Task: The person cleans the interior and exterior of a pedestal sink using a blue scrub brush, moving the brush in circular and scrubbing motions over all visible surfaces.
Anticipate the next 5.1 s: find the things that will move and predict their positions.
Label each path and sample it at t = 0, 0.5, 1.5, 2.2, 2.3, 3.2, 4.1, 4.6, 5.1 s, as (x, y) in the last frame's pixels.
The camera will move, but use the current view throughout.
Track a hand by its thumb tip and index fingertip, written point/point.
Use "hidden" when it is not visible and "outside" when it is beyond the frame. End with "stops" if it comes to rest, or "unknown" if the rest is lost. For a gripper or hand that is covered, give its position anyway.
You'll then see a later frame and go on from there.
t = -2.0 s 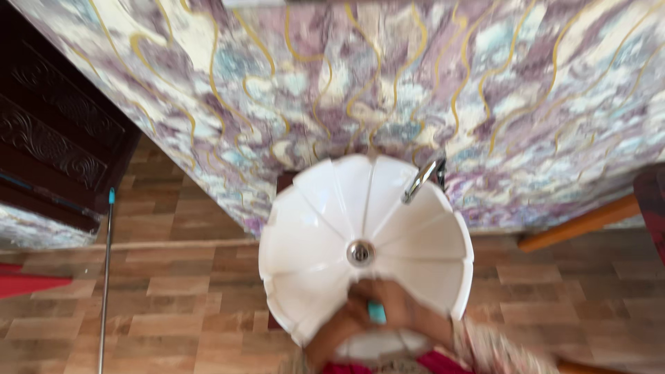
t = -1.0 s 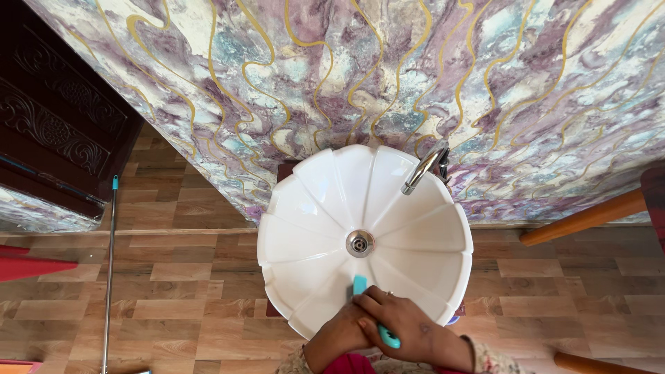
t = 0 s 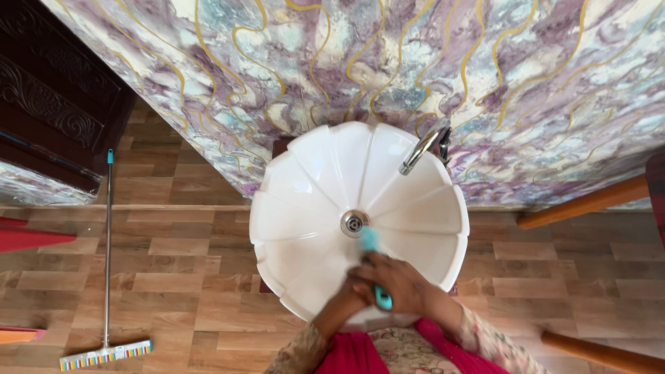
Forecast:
turquoise scrub brush: (375, 269) (391, 266) (371, 251) (378, 287) (374, 294) (379, 299) (339, 256) (356, 247) (363, 242)
left hand: (381, 282)/(383, 270) (397, 284)/(402, 271) (389, 265)/(390, 256) (387, 287)/(390, 274) (385, 299)/(389, 285) (379, 308)/(381, 297) (353, 274)/(357, 259) (361, 260)/(364, 245) (372, 257)/(375, 244)
right hand: (358, 287)/(352, 272) (371, 286)/(370, 273) (369, 270)/(361, 255) (368, 290)/(361, 276) (366, 300)/(358, 284) (368, 301)/(364, 286) (340, 284)/(326, 259) (344, 276)/(329, 251) (349, 271)/(343, 247)

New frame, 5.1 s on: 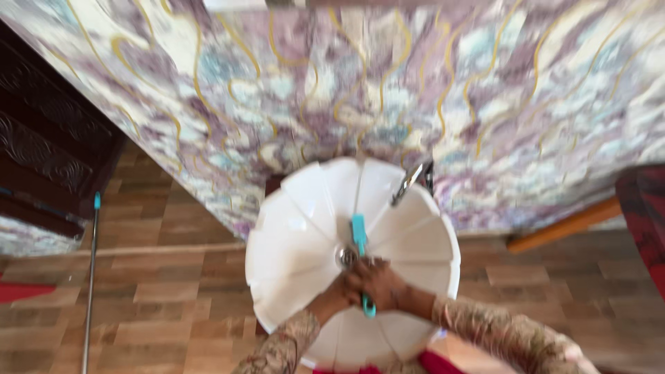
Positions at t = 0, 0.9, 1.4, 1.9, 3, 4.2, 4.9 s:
turquoise scrub brush: (364, 266) (410, 297) (399, 298) (387, 296) (364, 270) (346, 303) (343, 279)
left hand: (374, 282)/(376, 268) (415, 315)/(418, 303) (410, 312)/(413, 298) (400, 307)/(400, 293) (379, 290)/(380, 281) (367, 311)/(364, 291) (355, 298)/(356, 284)
right hand: (352, 296)/(345, 272) (394, 312)/(388, 295) (386, 309)/(379, 294) (373, 305)/(370, 292) (355, 288)/(349, 276) (345, 318)/(331, 303) (332, 307)/(324, 291)

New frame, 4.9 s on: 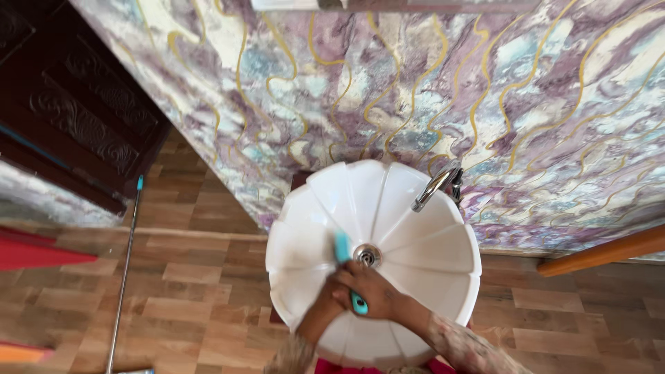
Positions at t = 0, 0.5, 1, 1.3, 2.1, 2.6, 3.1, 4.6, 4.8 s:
turquoise scrub brush: (350, 273) (369, 277) (375, 278) (374, 265) (400, 309) (398, 300) (386, 297) (359, 286) (367, 308)
left hand: (360, 293)/(362, 280) (376, 295)/(378, 285) (386, 291)/(387, 274) (388, 286)/(386, 268) (397, 319)/(398, 306) (395, 314)/(398, 301) (393, 314)/(395, 300) (361, 304)/(362, 286) (365, 312)/(369, 294)
right hand: (335, 299)/(330, 282) (352, 291)/(345, 284) (363, 293)/(356, 282) (365, 284)/(357, 273) (379, 319)/(374, 308) (375, 308)/(372, 299) (372, 311)/(366, 301) (341, 305)/(336, 290) (348, 311)/(344, 297)

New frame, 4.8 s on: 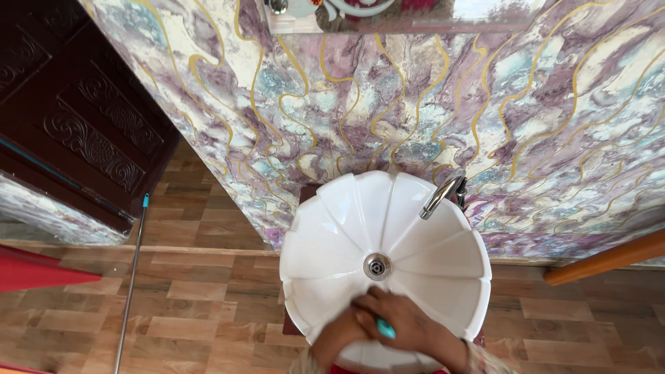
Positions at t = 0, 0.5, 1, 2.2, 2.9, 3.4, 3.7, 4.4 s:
turquoise scrub brush: (378, 317) (390, 313) (374, 330) (376, 283) (406, 315) (396, 315) (379, 287) (341, 317)
left hand: (376, 321)/(379, 303) (399, 323)/(399, 307) (380, 336)/(382, 322) (385, 307)/(384, 296) (402, 325)/(404, 312) (397, 324)/(398, 316) (385, 307)/(388, 295) (358, 327)/(359, 311)
right hand: (361, 319)/(355, 305) (380, 318)/(370, 305) (377, 333)/(366, 318) (362, 305)/(363, 288) (379, 327)/(390, 315) (378, 318)/(380, 301) (368, 301)/(366, 282) (343, 334)/(334, 305)

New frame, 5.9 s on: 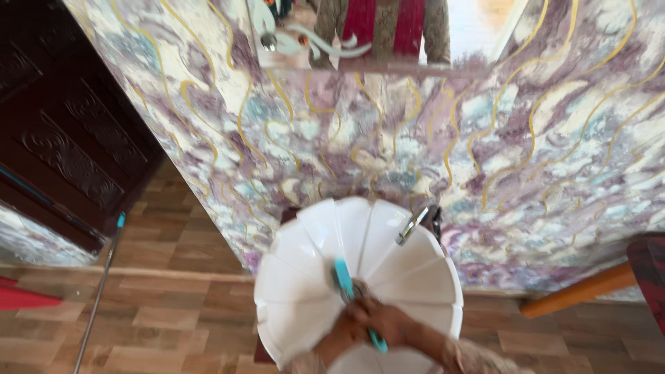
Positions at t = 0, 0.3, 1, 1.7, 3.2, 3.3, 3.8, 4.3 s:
turquoise scrub brush: (359, 305) (354, 269) (376, 293) (382, 296) (372, 302) (380, 327) (381, 341) (379, 347)
left hand: (376, 306)/(377, 291) (369, 296)/(373, 277) (378, 310)/(382, 292) (389, 319)/(392, 303) (383, 324)/(384, 312) (387, 344)/(390, 326) (382, 352)/(382, 342) (379, 355)/(380, 344)
right hand: (357, 329)/(347, 297) (351, 305)/(343, 279) (362, 325)/(358, 294) (365, 320)/(365, 295) (362, 320)/(363, 305) (368, 338)/(367, 320) (369, 346)/(367, 327) (367, 354)/(364, 332)

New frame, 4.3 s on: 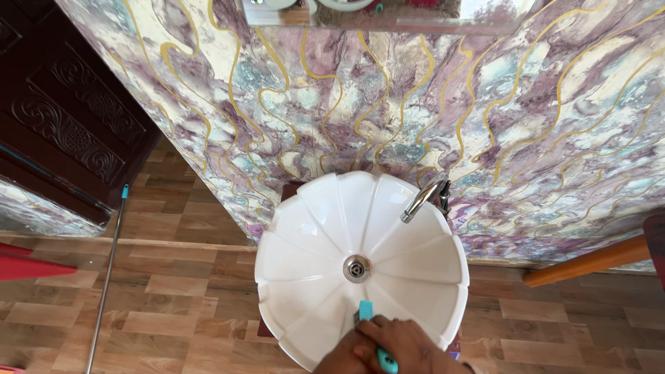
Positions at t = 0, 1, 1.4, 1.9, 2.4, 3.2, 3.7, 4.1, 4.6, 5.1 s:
turquoise scrub brush: (375, 337) (360, 343) (372, 331) (378, 328) (362, 313) (375, 284) (369, 303) (370, 299) (362, 283) (361, 290)
left hand: (375, 343)/(377, 333) (365, 345)/(369, 333) (369, 338)/(373, 327) (381, 337)/(381, 329) (371, 324)/(367, 320) (387, 315)/(388, 302) (383, 318)/(384, 306) (380, 316)/(381, 303) (368, 303)/(369, 289) (369, 305)/(368, 291)
right hand: (362, 346)/(360, 323) (368, 352)/(355, 325) (371, 340)/(358, 314) (378, 324)/(370, 310) (362, 322)/(358, 303) (362, 304)/(362, 295) (359, 313)/(353, 299) (355, 322)/(351, 312) (347, 300)/(347, 293) (345, 309)/(341, 297)

